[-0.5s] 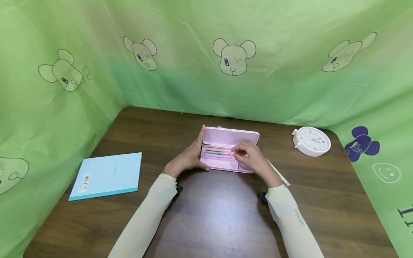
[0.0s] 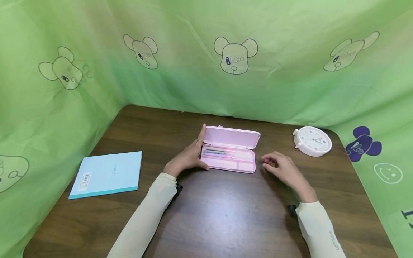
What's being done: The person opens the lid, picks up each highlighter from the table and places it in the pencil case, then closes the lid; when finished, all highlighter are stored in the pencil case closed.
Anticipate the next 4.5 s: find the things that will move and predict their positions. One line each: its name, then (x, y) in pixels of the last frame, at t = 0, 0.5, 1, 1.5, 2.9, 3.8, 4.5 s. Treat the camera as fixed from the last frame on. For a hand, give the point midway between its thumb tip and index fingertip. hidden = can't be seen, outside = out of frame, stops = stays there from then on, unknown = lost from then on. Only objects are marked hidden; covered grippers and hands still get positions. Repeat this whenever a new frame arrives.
pale yellow highlighter: (278, 173) (278, 173) (277, 172) (279, 170) (231, 149) (219, 150) (218, 151)
right hand: (266, 163) (287, 174) (288, 178) (291, 178) (244, 153) (232, 154) (236, 152)

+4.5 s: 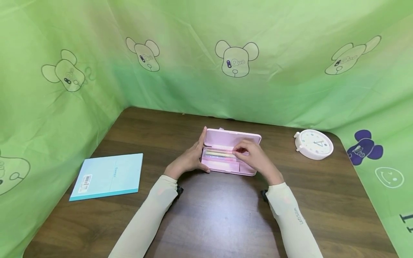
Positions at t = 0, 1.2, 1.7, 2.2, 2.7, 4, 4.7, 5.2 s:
left hand: (211, 149) (211, 150) (212, 157) (213, 159) stops
right hand: (237, 154) (261, 144) (260, 149) (260, 157) (258, 162) stops

